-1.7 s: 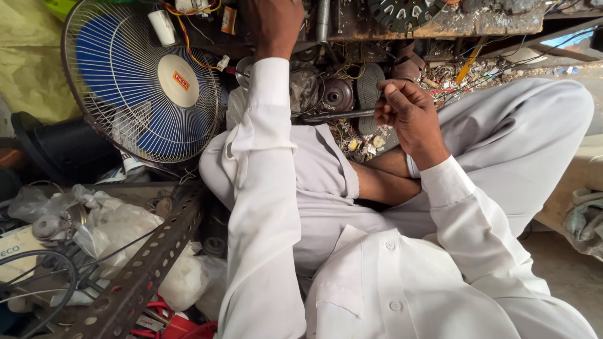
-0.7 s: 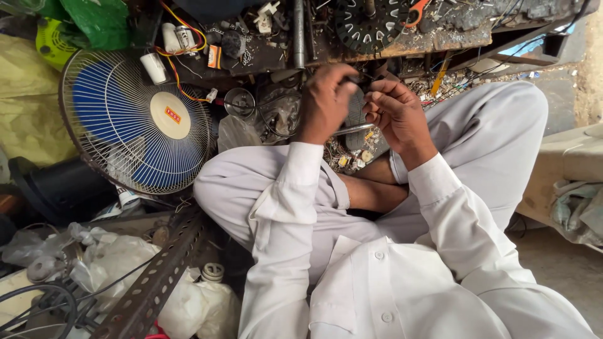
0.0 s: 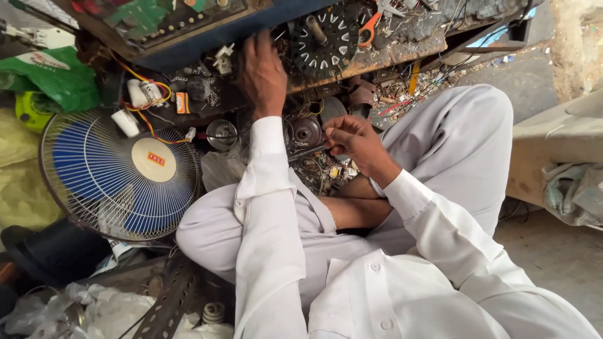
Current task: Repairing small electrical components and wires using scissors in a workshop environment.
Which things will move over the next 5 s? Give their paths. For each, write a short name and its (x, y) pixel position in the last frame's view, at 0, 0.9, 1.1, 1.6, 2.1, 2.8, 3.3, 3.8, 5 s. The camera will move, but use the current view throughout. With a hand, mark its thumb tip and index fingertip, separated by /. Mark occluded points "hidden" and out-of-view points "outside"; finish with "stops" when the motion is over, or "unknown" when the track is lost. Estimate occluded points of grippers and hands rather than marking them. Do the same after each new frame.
orange-handled scissors: (376, 20) (376, 20) (376, 20) (376, 20) (401, 28) (328, 141) (316, 138) (309, 137) (294, 144)
left hand: (272, 49)/(266, 33) (285, 131)/(278, 122) (292, 134)/(283, 122) (293, 135)/(284, 124) (302, 130)/(291, 109) (340, 148)/(331, 142) (339, 140)/(319, 142) (329, 134)/(322, 126) (302, 111)/(301, 110)
right hand: (330, 131)/(326, 129) (342, 118)/(339, 110) (390, 42)/(387, 32) (408, 11)/outside (450, 17)/(450, 24) (348, 101)/(346, 103) (415, 25)/(417, 26) (405, 3)/(404, 15) (317, 143)/(309, 133)

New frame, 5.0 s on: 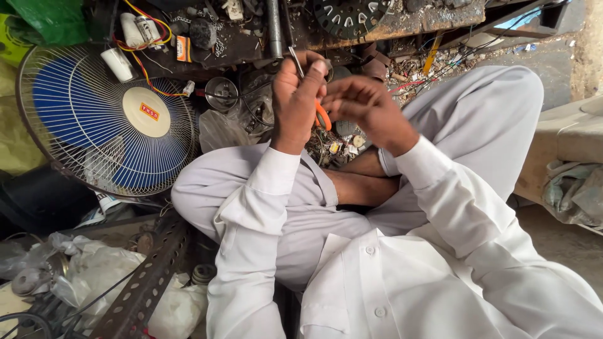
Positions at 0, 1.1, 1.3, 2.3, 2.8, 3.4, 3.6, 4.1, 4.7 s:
orange-handled scissors: (314, 99) (330, 94) (324, 99) (322, 101) (323, 98) (335, 80) (331, 87) (327, 99) (326, 98)
left hand: (322, 65)/(322, 65) (302, 58)/(284, 33) (303, 60)/(281, 34) (305, 59)/(279, 33) (306, 59)/(282, 35) (306, 66)/(304, 56) (307, 63)/(303, 53) (309, 64)/(295, 45) (305, 63)/(288, 41)
right hand: (334, 104)/(325, 93) (340, 118)/(326, 79) (332, 122)/(318, 82) (329, 126)/(315, 81) (330, 122)/(316, 82) (335, 104)/(330, 63) (335, 112)/(325, 72) (337, 125)/(321, 84) (335, 124)/(320, 83)

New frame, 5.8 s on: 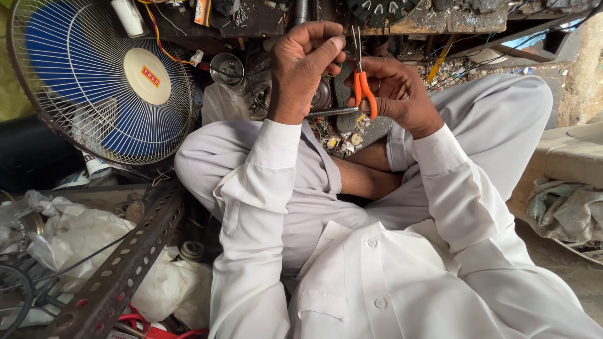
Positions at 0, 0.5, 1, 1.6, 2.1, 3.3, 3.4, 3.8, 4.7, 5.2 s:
short thin dark wire piece: (346, 39) (347, 44) (346, 49) (347, 53) stops
left hand: (339, 42)/(338, 28) (341, 42)/(324, 18) (340, 48)/(326, 20) (339, 51)/(325, 21) (341, 52)/(327, 22) (339, 51)/(325, 21) stops
right hand: (367, 107)/(355, 63) (359, 110)/(349, 65) (366, 112)/(353, 70) (364, 112)/(352, 71) (366, 116)/(350, 72) (363, 113)/(351, 71) (364, 117)/(350, 74) (364, 117)/(350, 74) (359, 115)/(347, 71) (360, 114)/(345, 71)

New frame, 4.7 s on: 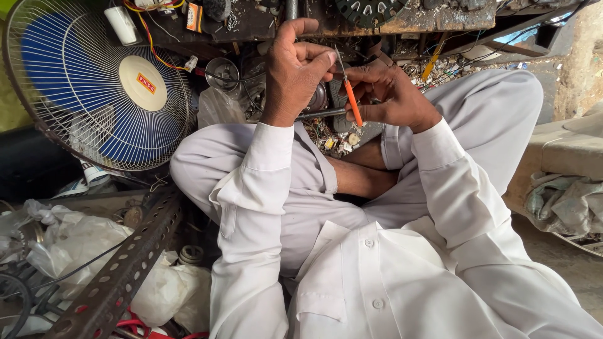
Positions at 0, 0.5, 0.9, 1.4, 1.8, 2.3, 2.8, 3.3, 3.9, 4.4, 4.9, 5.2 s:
orange-handled scissors: (348, 87) (348, 87) (348, 86) (347, 85) (353, 77) (353, 73) (359, 67) (347, 79) (372, 46) hidden hidden hidden
short thin dark wire piece: (335, 54) (335, 54) (334, 54) (334, 54) (333, 50) (329, 42) (318, 30) hidden hidden hidden hidden hidden
left hand: (329, 52)/(313, 24) (329, 51)/(313, 23) (328, 52)/(312, 23) (327, 51)/(311, 20) (324, 47)/(311, 17) (325, 43)/(325, 33) (318, 36)/(324, 28) (344, 50)/(346, 43) (313, 28)/(313, 12) (453, 17)/(469, 0) outside outside
right hand: (354, 115)/(340, 72) (354, 114)/(338, 71) (352, 115)/(337, 70) (351, 113)/(337, 72) (353, 102)/(345, 62) (353, 100)/(349, 58) (352, 95)/(350, 52) (348, 102)/(340, 58) (372, 74)/(380, 28) (329, 101)/(331, 99) (338, 93)/(335, 81) (326, 107)/(330, 109)

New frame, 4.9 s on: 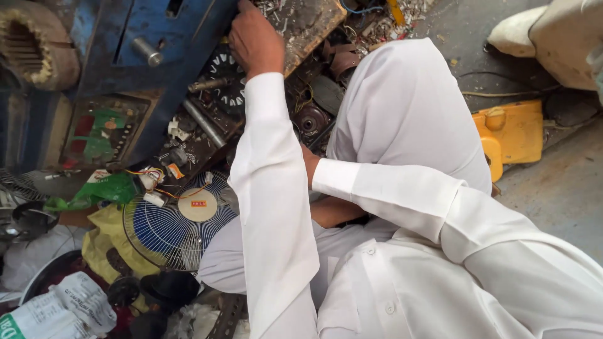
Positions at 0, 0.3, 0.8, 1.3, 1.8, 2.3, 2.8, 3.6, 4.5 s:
orange-handled scissors: hidden hidden hidden hidden (245, 173) (244, 194) (244, 191) stops
small white wire sleeve: hidden hidden hidden (230, 41) (225, 112) (221, 180) (220, 181) (224, 177) (227, 174)
left hand: (257, 23)/(249, 14) (242, 34)/(241, 20) (250, 15)/(252, 23) (223, 47)/(221, 28) (215, 185)/(211, 173) (215, 182)/(194, 173) (217, 183)/(195, 173) (218, 179)/(195, 170) (221, 176)/(197, 168)
right hand: (265, 172)/(265, 156) (275, 175)/(282, 171) (270, 174)/(264, 157) (286, 169)/(285, 169) (266, 184)/(236, 166) (264, 210)/(230, 185) (260, 207)/(233, 184) stops

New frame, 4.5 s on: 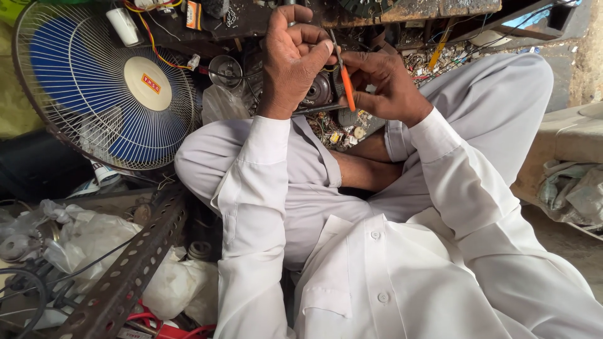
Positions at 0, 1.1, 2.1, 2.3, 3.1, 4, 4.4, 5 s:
orange-handled scissors: (344, 73) (358, 55) (354, 58) (354, 56) (346, 69) stops
small white wire sleeve: (334, 44) (309, 18) (313, 17) (322, 29) (337, 35) stops
left hand: (326, 41)/(307, 11) (308, 24)/outside (310, 18)/(309, 12) (312, 21)/(305, 10) (333, 32)/(323, 5) (330, 37)/(311, 10) stops
right hand: (343, 98)/(335, 54) (351, 81)/(352, 36) (347, 88)/(346, 42) (349, 86)/(346, 41) (348, 99)/(339, 53) (354, 95)/(345, 50) (349, 101)/(344, 53) (344, 105)/(340, 53)

